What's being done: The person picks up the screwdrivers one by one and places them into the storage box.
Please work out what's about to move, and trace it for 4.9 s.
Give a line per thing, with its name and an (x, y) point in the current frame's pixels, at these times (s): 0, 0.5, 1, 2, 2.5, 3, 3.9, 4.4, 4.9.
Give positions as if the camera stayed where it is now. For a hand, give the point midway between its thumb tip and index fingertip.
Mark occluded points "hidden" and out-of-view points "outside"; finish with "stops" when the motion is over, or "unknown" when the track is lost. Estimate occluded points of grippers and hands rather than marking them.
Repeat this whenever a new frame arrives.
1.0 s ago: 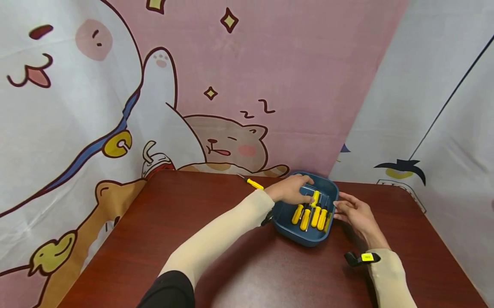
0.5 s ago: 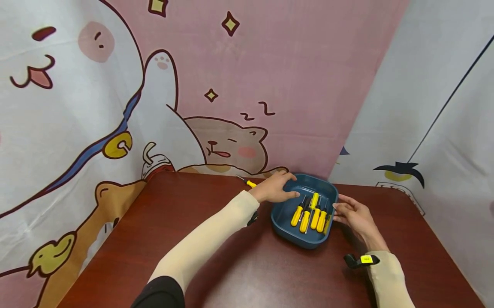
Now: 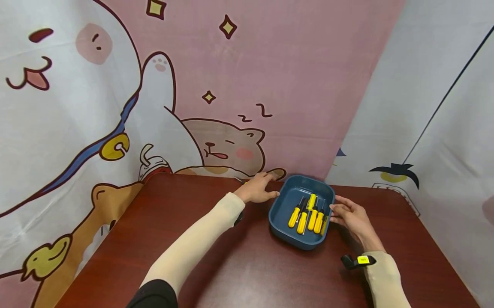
yellow-handled screwdriver: (252, 188) (255, 190) (253, 189) (252, 192) (252, 191) (253, 188) (262, 187) (269, 186) (276, 185)
left hand: (283, 187) (267, 187) (258, 189) (256, 190) (256, 191) (257, 190) (268, 189) (275, 189) (282, 188)

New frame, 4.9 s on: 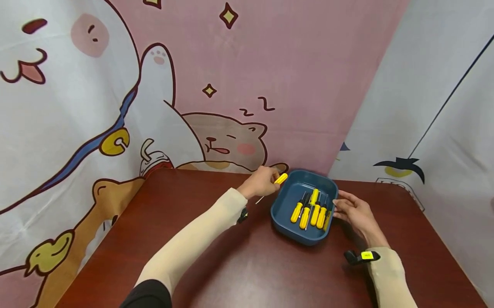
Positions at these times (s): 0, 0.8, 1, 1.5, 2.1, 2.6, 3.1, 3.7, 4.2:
yellow-handled screwdriver: (279, 181) (293, 178) (296, 177) (299, 180) (306, 184) hidden hidden hidden hidden
left hand: (285, 184) (299, 183) (300, 185) (303, 187) (310, 189) (310, 191) (308, 193) (307, 194) unknown

